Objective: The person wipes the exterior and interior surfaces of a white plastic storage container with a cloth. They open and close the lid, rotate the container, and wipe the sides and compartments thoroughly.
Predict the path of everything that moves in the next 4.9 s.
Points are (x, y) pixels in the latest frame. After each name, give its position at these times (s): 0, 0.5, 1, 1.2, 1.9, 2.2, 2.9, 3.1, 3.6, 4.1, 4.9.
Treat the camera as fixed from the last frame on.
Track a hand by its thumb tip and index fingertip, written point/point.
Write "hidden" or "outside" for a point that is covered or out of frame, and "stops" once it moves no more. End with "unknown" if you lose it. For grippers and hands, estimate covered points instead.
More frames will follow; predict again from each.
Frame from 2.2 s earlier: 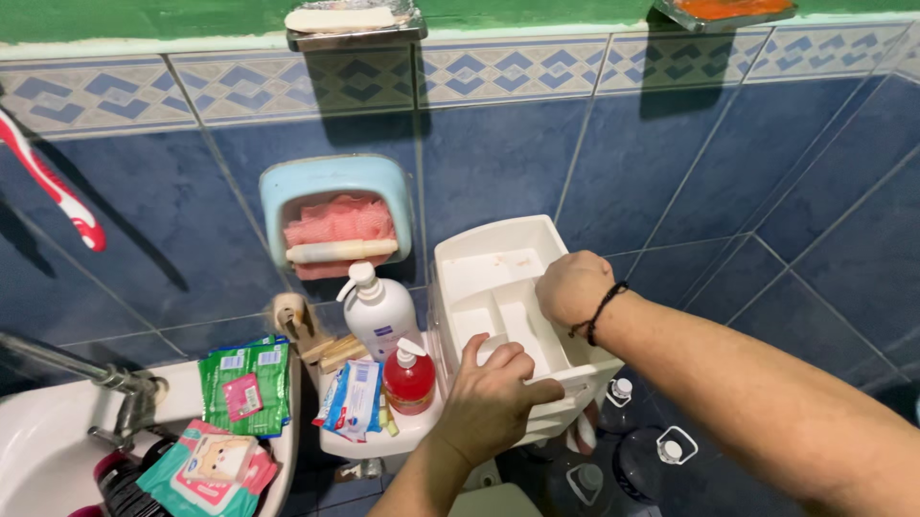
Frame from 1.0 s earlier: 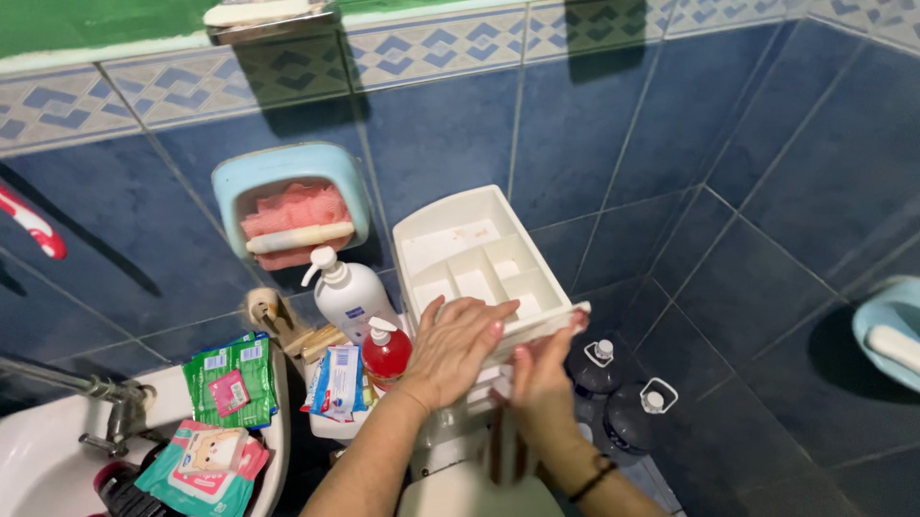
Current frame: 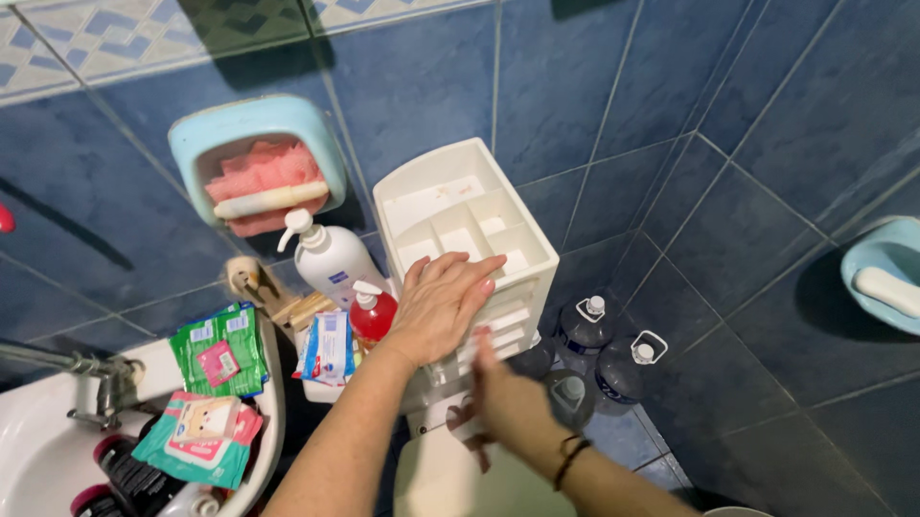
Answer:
white plastic drawer organizer: (466, 261) (466, 261) (466, 261) (466, 261) (466, 261) (466, 261) (466, 261) (466, 261) (470, 267) (524, 285) (561, 310)
brown and white striped cloth: (470, 416) (464, 417) (489, 407) (461, 393) (485, 424) (480, 438) (488, 425) (488, 422) (498, 410) (585, 400) (683, 318)
left hand: (488, 287)/(500, 261) (492, 292)/(501, 262) (496, 291)/(502, 262) (493, 291)/(500, 262) (496, 289)/(501, 259) (496, 291)/(502, 262) (497, 292)/(502, 264) (502, 295)/(504, 262) (504, 309)/(511, 270) (560, 313)/(562, 271) (506, 306)/(481, 261)
right hand: (480, 390)/(491, 326) (457, 397)/(468, 350) (500, 375)/(519, 339) (457, 405)/(469, 350) (494, 377)/(499, 382) (475, 418)/(474, 365) (500, 395)/(510, 367) (501, 404)/(503, 358) (542, 375)/(524, 375) (630, 360)/(578, 351) (644, 315)/(641, 289)

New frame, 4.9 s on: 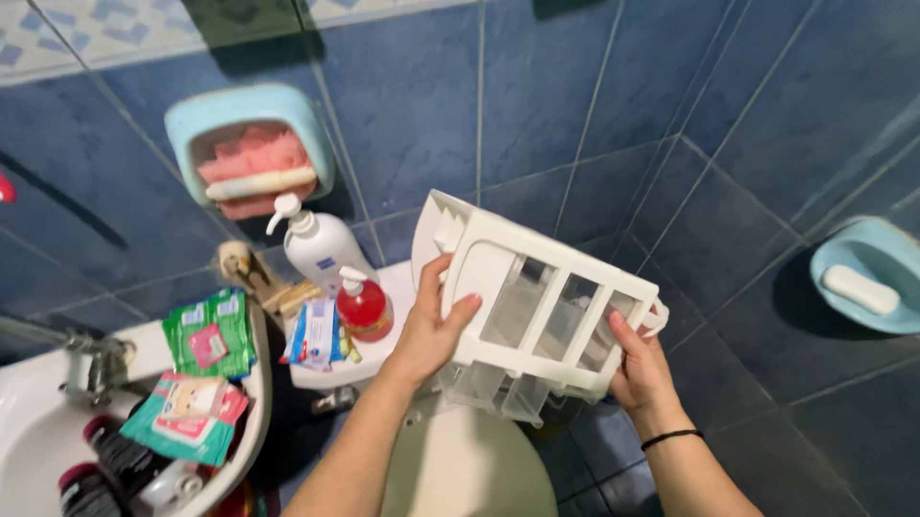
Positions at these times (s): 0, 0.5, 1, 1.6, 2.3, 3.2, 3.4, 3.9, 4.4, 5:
white plastic drawer organizer: (535, 309) (517, 296) (528, 308) (493, 294) (484, 281) (471, 286) (473, 278) (470, 257) (470, 254) (475, 252)
brown and white striped cloth: (650, 319) (635, 345) (648, 342) (596, 322) (572, 315) (587, 279) (559, 288) (513, 299) (487, 305) (564, 277)
left hand: (477, 299)/(456, 256) (385, 282)/(382, 258) (440, 321)/(482, 314) (454, 338)/(494, 322) (412, 336)/(444, 315) (407, 343)/(424, 333) (392, 326)/(420, 314) (375, 284)/(431, 287) (396, 278)/(416, 287) (402, 276)/(398, 283)
right hand: (612, 315)/(612, 291) (605, 324)/(602, 314) (597, 334)/(617, 311) (529, 327)/(556, 295) (482, 311)/(509, 263) (555, 284)/(532, 263) (514, 321)/(502, 293) (429, 334)/(412, 312) (437, 344)/(415, 310) (557, 287)/(546, 264)

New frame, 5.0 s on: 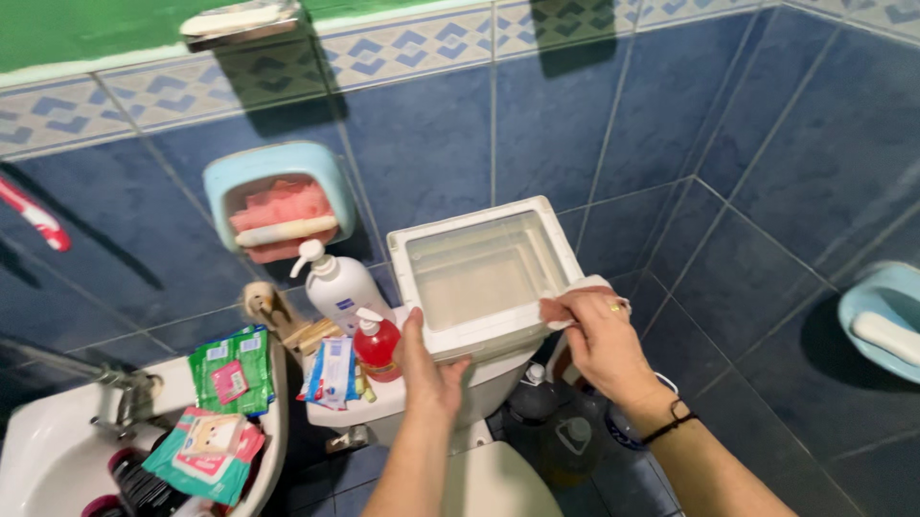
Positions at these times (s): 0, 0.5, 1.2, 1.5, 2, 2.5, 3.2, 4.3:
white plastic drawer organizer: (489, 287) (486, 285) (484, 291) (488, 288) (475, 295) (482, 305) (490, 306) (493, 293)
brown and white striped cloth: (578, 316) (545, 327) (453, 307) (470, 307) (543, 312) (555, 326) (568, 318) (573, 366)
left hand: (416, 313)/(412, 319) (476, 331)/(414, 350) (474, 335)/(416, 334) (469, 342)/(414, 341) (470, 340)/(417, 348) (478, 356)/(427, 362) (479, 359)/(428, 366) (481, 346)/(423, 357)
right hand: (571, 326)/(560, 303) (541, 327)/(521, 308) (421, 307)/(406, 298) (411, 270)/(392, 255) (512, 231)/(504, 221) (529, 225)/(525, 220) (539, 236)/(522, 218) (590, 310)/(573, 285)

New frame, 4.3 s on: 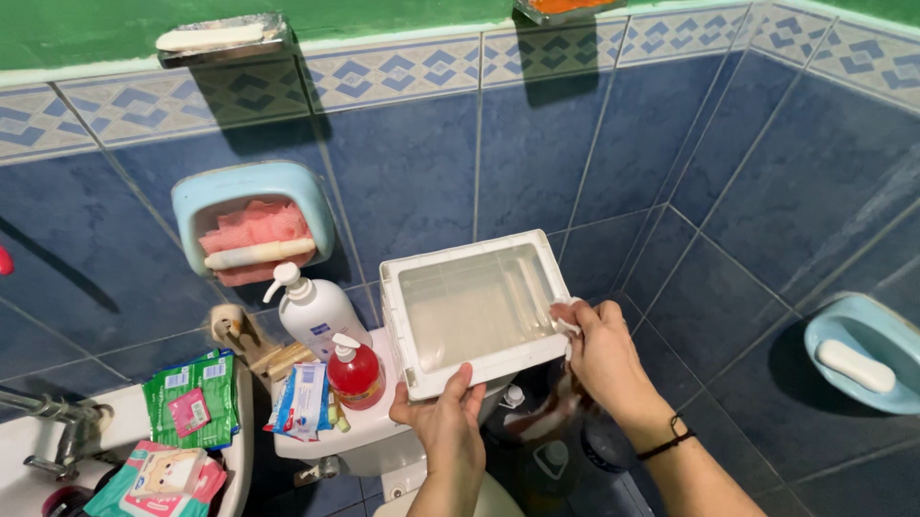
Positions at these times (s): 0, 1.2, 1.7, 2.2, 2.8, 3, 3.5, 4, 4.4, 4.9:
brown and white striped cloth: (558, 391) (510, 436) (551, 455) (507, 438) (478, 460) (476, 451) (572, 426) (538, 438) (520, 414) (464, 434)
left hand: (465, 370)/(405, 381) (461, 367)/(405, 373) (455, 374)/(402, 372) (456, 376)/(403, 375) (454, 387)/(405, 373) (455, 388)/(402, 369) (457, 376)/(403, 369) (456, 374)/(402, 367) (454, 374)/(401, 367) (412, 362)/(399, 369)
right hand: (574, 334)/(557, 309) (545, 376)/(526, 340) (527, 370)/(508, 340) (521, 374)/(497, 355) (450, 395)/(423, 380) (457, 392)/(429, 379) (565, 362)/(532, 344) (559, 382)/(532, 359) (561, 352)/(549, 331) (457, 399)/(427, 380)

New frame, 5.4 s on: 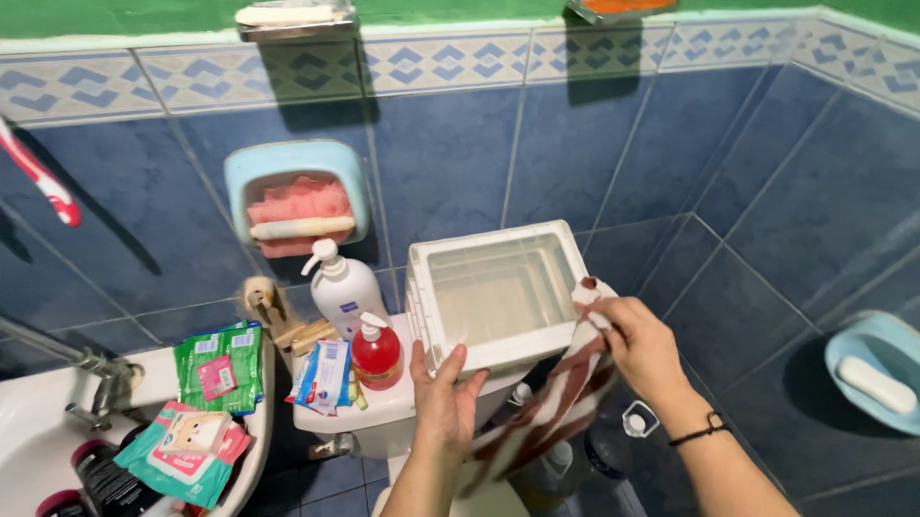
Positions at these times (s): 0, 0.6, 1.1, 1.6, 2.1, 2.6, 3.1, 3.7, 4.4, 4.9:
white plastic drawer organizer: (500, 304) (504, 297) (508, 297) (495, 288) stops
brown and white striped cloth: (558, 395) (580, 372) (531, 393) (529, 379) (460, 373) (541, 354) (562, 350) (603, 378) (569, 328) (441, 399)
left hand: (460, 351)/(421, 340) (459, 343)/(426, 341) (460, 323)/(430, 334) (464, 290)/(435, 256) (480, 292)/(484, 271) (484, 296)/(488, 274) (487, 302)/(491, 280) (477, 306)/(488, 285) (483, 298)/(489, 281) (487, 301)/(493, 283)
right hand: (605, 326)/(594, 305) (612, 283)/(610, 281) (588, 332)/(588, 320) (568, 316)/(568, 316) (477, 332)/(483, 329) (561, 280)/(575, 276) (599, 291)/(604, 287) (677, 293)/(681, 272) (541, 313)/(561, 302) (466, 376)/(488, 350)

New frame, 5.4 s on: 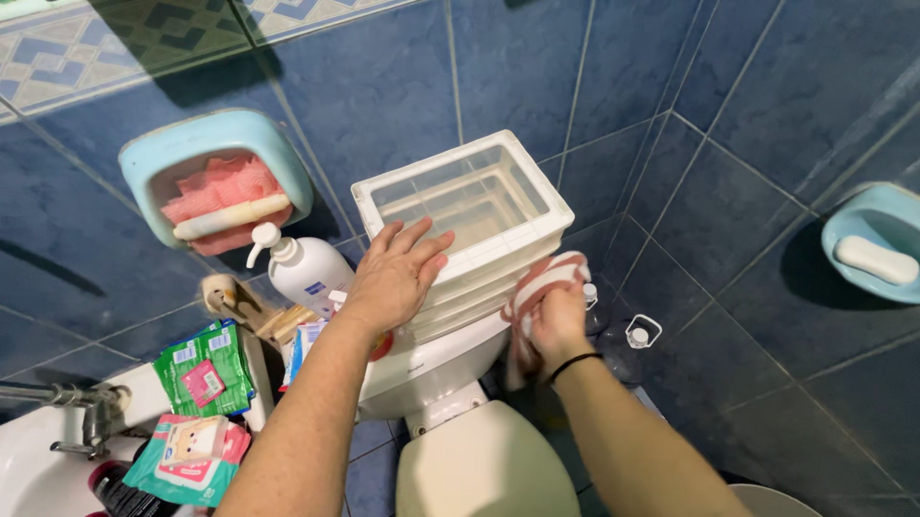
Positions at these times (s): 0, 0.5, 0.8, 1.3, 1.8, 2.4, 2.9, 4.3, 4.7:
white plastic drawer organizer: (460, 233) (460, 233) (460, 233) (460, 233) (460, 233) (475, 255) (502, 269) (534, 259) (518, 277)
brown and white striped cloth: (535, 304) (441, 349) (463, 350) (484, 314) (446, 368) (507, 351) (486, 383) (624, 198) (569, 216)
left hand: (444, 259)/(450, 237) (443, 259)/(449, 237) (441, 259)/(448, 238) (442, 259)/(449, 236) (445, 259)/(452, 237) (454, 281)/(430, 224) (467, 325)/(388, 261) (494, 362)/(507, 337) (482, 364)/(507, 354)
right hand: (549, 280)/(552, 262) (466, 303)/(446, 297) (537, 258)/(515, 251) (470, 298)/(480, 287) (454, 356)/(463, 335) (557, 282)/(535, 277) (567, 263)/(543, 254) (601, 121)/(589, 95) (529, 177)/(525, 137)

